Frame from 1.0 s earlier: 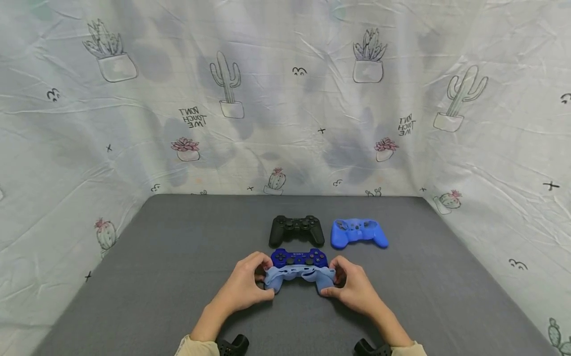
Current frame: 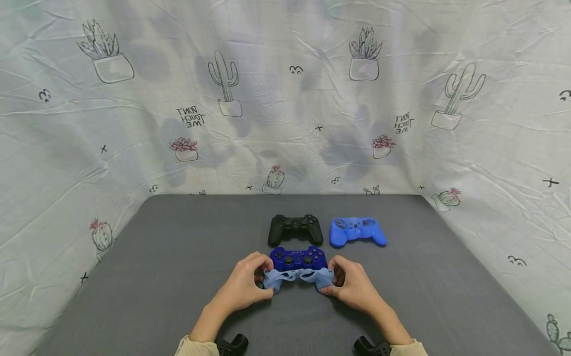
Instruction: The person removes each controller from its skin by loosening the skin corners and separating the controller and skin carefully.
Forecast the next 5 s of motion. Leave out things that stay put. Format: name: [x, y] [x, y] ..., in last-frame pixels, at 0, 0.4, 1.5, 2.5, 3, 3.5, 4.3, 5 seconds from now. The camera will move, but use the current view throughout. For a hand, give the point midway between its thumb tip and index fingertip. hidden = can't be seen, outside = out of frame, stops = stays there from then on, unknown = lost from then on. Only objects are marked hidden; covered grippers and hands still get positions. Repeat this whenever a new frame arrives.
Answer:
right hand: [323, 285] [323, 285] [324, 287] [325, 290] [324, 291] stops

